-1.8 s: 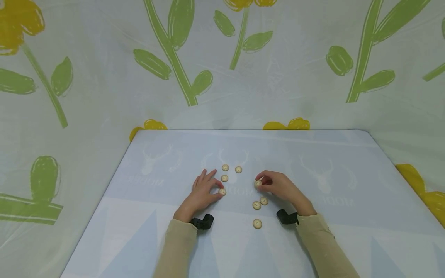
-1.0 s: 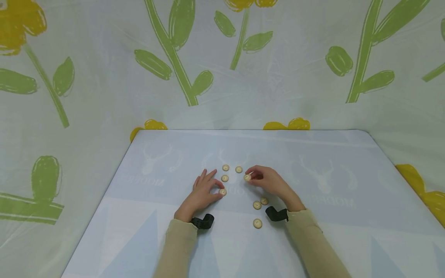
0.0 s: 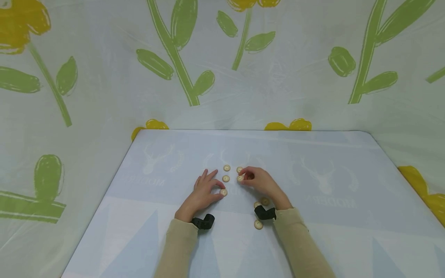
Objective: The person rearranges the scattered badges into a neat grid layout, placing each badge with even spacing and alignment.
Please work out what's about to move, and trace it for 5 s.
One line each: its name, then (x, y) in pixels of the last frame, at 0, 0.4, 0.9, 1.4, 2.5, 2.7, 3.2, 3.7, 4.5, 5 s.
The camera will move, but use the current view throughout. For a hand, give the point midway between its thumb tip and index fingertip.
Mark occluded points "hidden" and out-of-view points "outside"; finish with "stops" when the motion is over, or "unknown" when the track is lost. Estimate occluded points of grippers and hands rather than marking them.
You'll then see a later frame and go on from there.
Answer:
right hand: (239, 180) (239, 182) (239, 182) (239, 182) (239, 183) (239, 182) (244, 175) (246, 174) (247, 190) (253, 200)

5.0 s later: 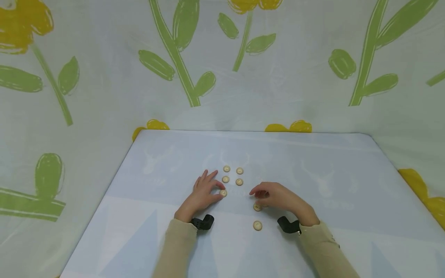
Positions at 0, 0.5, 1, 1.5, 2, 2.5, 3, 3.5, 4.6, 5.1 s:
small round cream badge: (257, 207) (256, 207) (256, 206) (254, 205) (252, 204) (248, 202) (245, 200) (242, 197) (239, 194) (238, 194)
right hand: (252, 201) (255, 209) (254, 209) (253, 209) (251, 208) (247, 205) (244, 203) (240, 199) stops

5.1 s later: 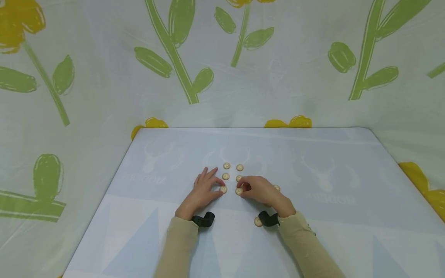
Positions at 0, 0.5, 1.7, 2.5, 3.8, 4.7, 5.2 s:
right hand: (238, 194) (238, 194) (244, 184) (247, 189) (255, 217) (258, 224) (259, 222)

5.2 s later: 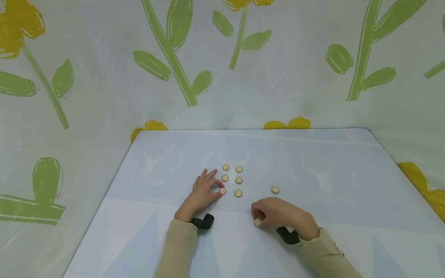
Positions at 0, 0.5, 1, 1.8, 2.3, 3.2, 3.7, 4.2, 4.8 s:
small round cream badge: (257, 222) (256, 221) (254, 220) (253, 219) (253, 219) (250, 206) (254, 195) (261, 187) (259, 183)
right hand: (258, 223) (255, 221) (252, 222) (251, 223) (252, 224) (248, 210) (252, 198) (259, 190) (257, 185)

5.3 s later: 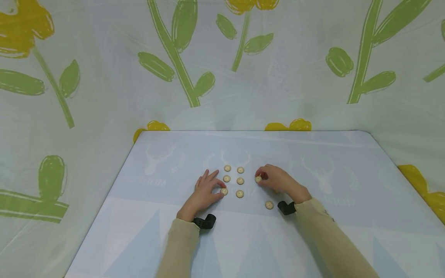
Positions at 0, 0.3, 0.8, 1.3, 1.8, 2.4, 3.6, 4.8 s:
small round cream badge: (259, 179) (258, 178) (256, 173) stops
right hand: (257, 182) (256, 180) (254, 176) (252, 173) (253, 173) (253, 172) (253, 173) (263, 171)

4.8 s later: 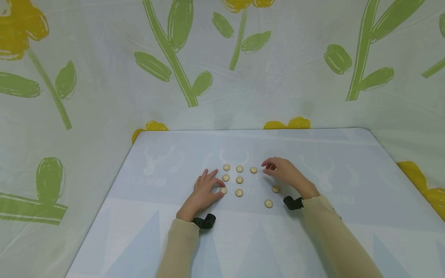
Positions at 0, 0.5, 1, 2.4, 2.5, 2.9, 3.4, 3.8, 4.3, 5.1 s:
small round cream badge: (276, 189) (276, 189) (276, 189) (275, 190) (275, 191) (275, 191) (274, 189) (272, 189) (269, 187) (266, 185)
right hand: (262, 170) (267, 174) (270, 176) (273, 193) (273, 193) (274, 193) (273, 192) (271, 191) (268, 189) (265, 186)

